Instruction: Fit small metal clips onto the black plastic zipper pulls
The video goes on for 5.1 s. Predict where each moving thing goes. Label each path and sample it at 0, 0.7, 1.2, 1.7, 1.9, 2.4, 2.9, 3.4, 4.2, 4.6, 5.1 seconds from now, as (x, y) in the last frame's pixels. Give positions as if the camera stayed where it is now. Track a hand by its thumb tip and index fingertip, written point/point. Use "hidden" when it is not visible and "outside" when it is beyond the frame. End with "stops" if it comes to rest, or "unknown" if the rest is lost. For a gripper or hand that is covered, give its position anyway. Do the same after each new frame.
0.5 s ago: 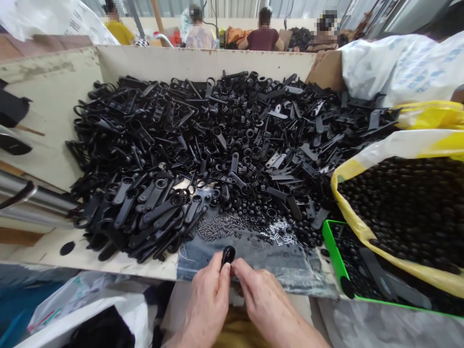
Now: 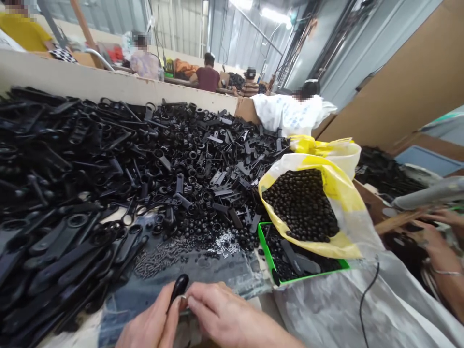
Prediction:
black plastic zipper pull: (178, 290) (155, 276) (164, 277) (166, 278) (167, 277) (176, 272) (190, 292) hidden hidden hidden hidden
black plastic zipper pull: hidden hidden hidden hidden hidden hidden hidden hidden (155, 273) (149, 290) (169, 293)
thin metal pick tool: (216, 253) (248, 213) (191, 280) (195, 288) (195, 289) (198, 273) hidden hidden hidden (173, 202) (183, 282)
flat black plastic cover plate: hidden (241, 218) (168, 287) (169, 288) (170, 287) (176, 278) hidden hidden hidden hidden hidden
left hand: (174, 302)/(174, 283) (158, 262)/(167, 252) (158, 276)/(171, 256) (163, 276)/(172, 260) (164, 275)/(172, 261) (173, 283)/(171, 269) (178, 320)/(183, 273) (56, 282)/(65, 256) (146, 262)/(162, 251) (159, 269)/(165, 260) (178, 294)/(186, 279)
right hand: (191, 304)/(184, 314) (234, 225)/(239, 235) (169, 287)/(170, 298) (169, 293)/(173, 305) (169, 295)/(171, 303) (179, 284)/(190, 276) (171, 296)/(183, 305) (172, 243)/(172, 239) (170, 263)/(173, 276) (172, 211)/(174, 208) (183, 280)/(168, 280)

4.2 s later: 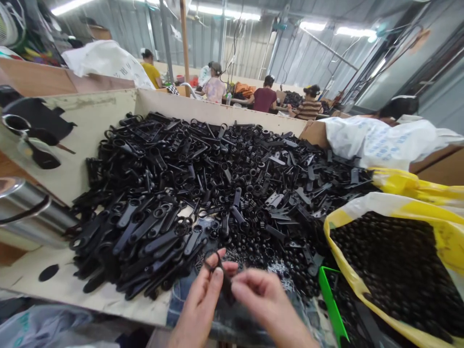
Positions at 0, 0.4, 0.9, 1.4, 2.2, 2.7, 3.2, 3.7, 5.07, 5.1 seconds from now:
black plastic zipper pull: (220, 276) (214, 290) (230, 302) (234, 317) (233, 346) (233, 339) (226, 333) (227, 332) (231, 337) (231, 337)
thin metal pick tool: hidden (234, 211) (245, 298) (249, 315) outside (251, 341) (243, 333) (247, 333) hidden hidden
left hand: (219, 263)/(223, 256) (227, 275)/(224, 266) (239, 308)/(241, 294) (238, 327)/(238, 299) outside/(237, 333) outside/(235, 329) (233, 337)/outside (232, 340)/outside (235, 347)/(241, 330) (235, 347)/(240, 330)
right hand: (234, 272)/(232, 286) (232, 220)/(233, 217) (246, 296)/(232, 288) (255, 312)/(234, 303) (246, 347)/outside (255, 346)/outside (243, 334)/(233, 340) (242, 335)/(233, 327) (242, 338)/outside (242, 339)/outside

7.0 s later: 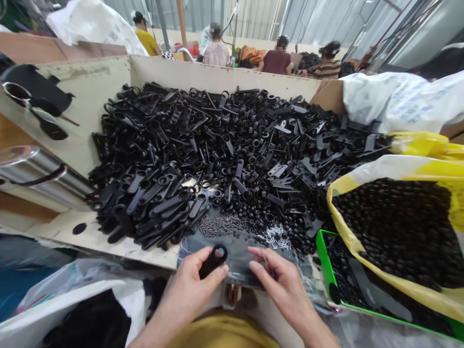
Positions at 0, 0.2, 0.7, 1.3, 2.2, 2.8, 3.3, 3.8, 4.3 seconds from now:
black plastic zipper pull: (213, 261) (230, 243) (216, 241) (204, 252) (217, 258) (226, 260) (228, 257) (220, 253) (221, 253)
thin metal pick tool: (264, 263) (268, 250) (245, 236) (239, 256) (244, 263) (245, 263) (242, 268) (230, 259) (227, 260)
left hand: (227, 266)/(227, 264) (227, 247)/(229, 253) (229, 239)/(222, 252) (223, 250)/(216, 260) (236, 254)/(224, 263) (238, 271)/(227, 252) (227, 263)/(228, 253) (223, 254)/(225, 266) (223, 254)/(228, 256)
right hand: (252, 263)/(244, 252) (261, 246)/(255, 248) (249, 235)/(245, 243) (227, 251)/(224, 258) (237, 261)/(232, 259) (238, 259)/(233, 256) (238, 262)/(228, 263) (243, 267)/(232, 266) (236, 268)/(223, 270)

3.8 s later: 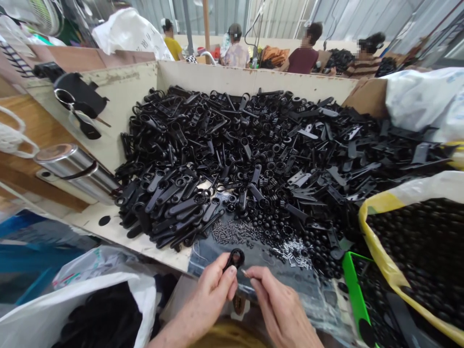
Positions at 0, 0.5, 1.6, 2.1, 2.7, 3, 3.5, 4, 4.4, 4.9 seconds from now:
black plastic zipper pull: (233, 262) (235, 263) (228, 257) (239, 263) (229, 272) (224, 269) (235, 246) (241, 249) stops
thin metal pick tool: (244, 272) (241, 271) (303, 223) (297, 212) (293, 205) (311, 205) hidden hidden hidden hidden
flat black plastic cover plate: (296, 212) (296, 212) hidden (298, 201) (295, 204) (294, 205) (243, 264) (252, 264) (255, 263) (249, 261)
left hand: (237, 264)/(238, 277) (237, 264)/(241, 266) (242, 250)/(239, 255) (241, 255)/(248, 245) (232, 274)/(242, 253) (228, 273)/(235, 251) (241, 240)/(230, 223) (243, 242)/(244, 233) (250, 245)/(247, 233) (251, 246)/(249, 235)
right hand: (258, 283)/(246, 280) (250, 281)/(236, 281) (299, 232)/(298, 239) (296, 217)/(297, 215) (295, 215)/(298, 216) (301, 210)/(309, 217) (250, 270)/(241, 252) (257, 270)/(250, 256) stops

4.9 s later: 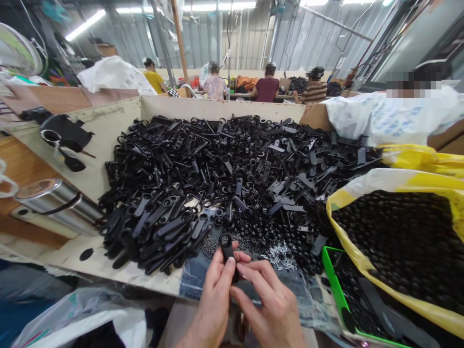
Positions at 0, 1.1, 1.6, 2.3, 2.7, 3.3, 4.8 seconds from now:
black plastic zipper pull: (230, 257) (179, 235) (154, 237) hidden hidden hidden hidden
black plastic zipper pull: (239, 203) (239, 203) (241, 205) (228, 319) (217, 278) (233, 281) (241, 290)
left hand: (236, 255)/(236, 245) (184, 236)/(184, 241) (160, 230)/(162, 225) (238, 309)/(252, 296) (223, 263)/(226, 260) (242, 264)/(241, 261) (239, 304)/(252, 289)
right hand: (242, 280)/(238, 267) (243, 250)/(237, 238) (246, 214)/(249, 212) (238, 275)/(238, 269) (240, 221)/(242, 226) (255, 244)/(255, 245) (246, 293)/(246, 283)

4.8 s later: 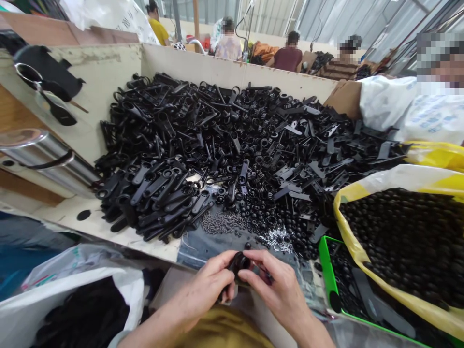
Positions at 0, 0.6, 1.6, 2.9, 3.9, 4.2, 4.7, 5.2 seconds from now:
black plastic zipper pull: (237, 265) (236, 265) (237, 267) (206, 266) (232, 232) (230, 236) (206, 234) (212, 237)
thin metal pick tool: hidden hidden hidden (254, 276) (242, 226) (241, 230) (254, 237) (245, 237)
left hand: (235, 277)/(248, 265) (234, 280)/(245, 275) (236, 275)/(246, 260) (219, 269)/(210, 251) (227, 235)/(230, 236) (223, 239)/(229, 241) (224, 229)/(216, 242) (233, 230)/(229, 244)
right hand: (243, 268)/(243, 259) (246, 271)/(239, 257) (243, 264)/(233, 249) (246, 274)/(238, 264) (247, 228)/(243, 232) (247, 233)/(242, 235) (236, 230)/(232, 238) (236, 234)/(230, 240)

